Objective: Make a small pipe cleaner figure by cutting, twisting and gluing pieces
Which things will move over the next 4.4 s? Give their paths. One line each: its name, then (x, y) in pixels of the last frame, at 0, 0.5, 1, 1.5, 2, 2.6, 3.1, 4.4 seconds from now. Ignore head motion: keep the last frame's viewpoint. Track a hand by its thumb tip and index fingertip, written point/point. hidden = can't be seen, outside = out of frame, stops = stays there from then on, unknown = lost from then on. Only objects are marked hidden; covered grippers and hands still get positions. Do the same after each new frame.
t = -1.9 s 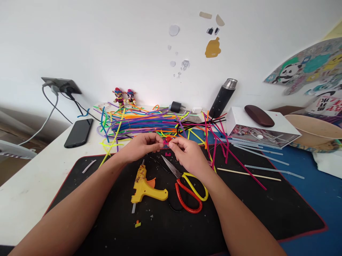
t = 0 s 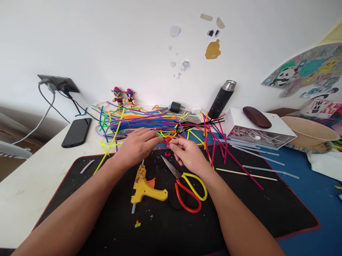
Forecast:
left hand: (157, 140)/(163, 141) (159, 141)/(163, 142) (163, 142)/(164, 142) (164, 142)/(165, 144) (167, 146)/(168, 148) (166, 136)/(162, 139) (170, 138)/(162, 142) (168, 145)/(165, 148)

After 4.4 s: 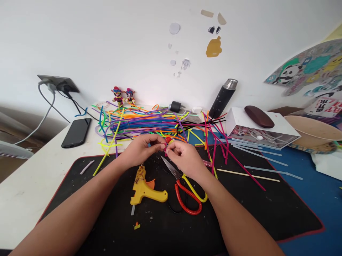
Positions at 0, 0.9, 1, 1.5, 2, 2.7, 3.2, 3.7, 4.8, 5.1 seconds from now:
right hand: (167, 152)/(168, 155) (167, 143)/(169, 146) (167, 144)/(169, 146) (168, 143)/(170, 146) (168, 143)/(170, 146) (170, 145)/(172, 148) (168, 151)/(169, 154) (168, 144)/(169, 146) (170, 146)/(172, 148) (169, 150)/(170, 152)

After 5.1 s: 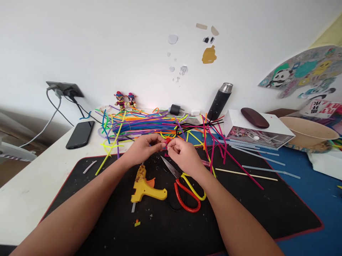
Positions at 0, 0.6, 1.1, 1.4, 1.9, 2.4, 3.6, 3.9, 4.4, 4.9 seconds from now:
right hand: (169, 149)/(170, 151) (168, 143)/(169, 146) (169, 140)/(171, 144) (168, 141)/(170, 145) (169, 142)/(171, 146) (168, 150)/(169, 152) (169, 142)/(170, 145) (168, 141)/(170, 144) (169, 142)/(170, 146) (168, 151)/(170, 154)

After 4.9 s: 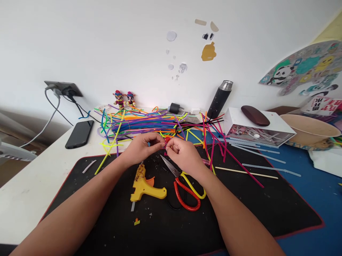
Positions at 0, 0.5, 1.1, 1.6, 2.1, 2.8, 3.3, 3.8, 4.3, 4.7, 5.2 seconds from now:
right hand: (168, 150)/(169, 153) (167, 143)/(168, 145) (168, 141)/(170, 144) (168, 142)/(169, 145) (167, 144)/(168, 147) (168, 141)/(169, 144) (169, 146)/(169, 148) (167, 142)/(168, 144) (168, 143)/(169, 146) (171, 139)/(171, 143) (169, 141)/(169, 145)

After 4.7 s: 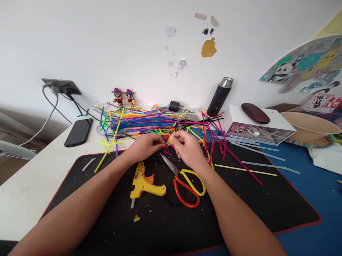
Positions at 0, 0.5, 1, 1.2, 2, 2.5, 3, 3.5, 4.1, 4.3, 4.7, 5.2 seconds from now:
left hand: (167, 145)/(164, 148) (167, 146)/(168, 148) (165, 145)/(166, 149) (164, 145)/(166, 148) (161, 145)/(165, 148) (161, 145)/(165, 148) (161, 145)/(164, 148) (160, 145)/(164, 148) (159, 145)/(164, 148) (161, 146)/(167, 147) (162, 148)/(168, 150) (159, 149)/(167, 152)
right hand: (170, 137)/(171, 141) (168, 139)/(169, 142) (168, 140)/(169, 143) (168, 139)/(169, 143) (168, 140)/(169, 143) (169, 139)/(170, 142) (169, 140)/(170, 143) (170, 142)/(170, 144) stops

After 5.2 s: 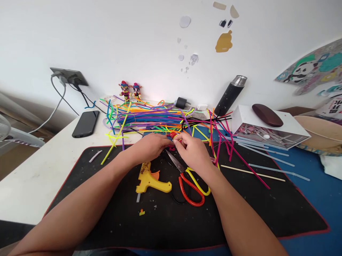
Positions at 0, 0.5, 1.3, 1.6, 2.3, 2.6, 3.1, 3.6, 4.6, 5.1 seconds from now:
neon yellow pipe cleaner: (188, 114) (188, 114) (188, 114) (188, 114) (186, 117) (182, 105) (175, 97) (171, 100) (181, 131) (171, 137)
left hand: (165, 145)/(172, 149) (163, 150)/(175, 152) (174, 122)/(173, 124) (181, 124)/(178, 122) (181, 117)/(180, 117) (173, 105)/(174, 106) (164, 92)/(164, 99) (157, 102)/(154, 111) outside unknown
right hand: (176, 141)/(174, 143) (175, 142)/(173, 144) (173, 144)/(170, 145) (171, 146)/(169, 147) (170, 147)/(169, 148) (171, 147)/(170, 147) (172, 147)/(170, 146) (169, 148)/(168, 150) (176, 134)/(176, 145) (166, 141)/(169, 150)

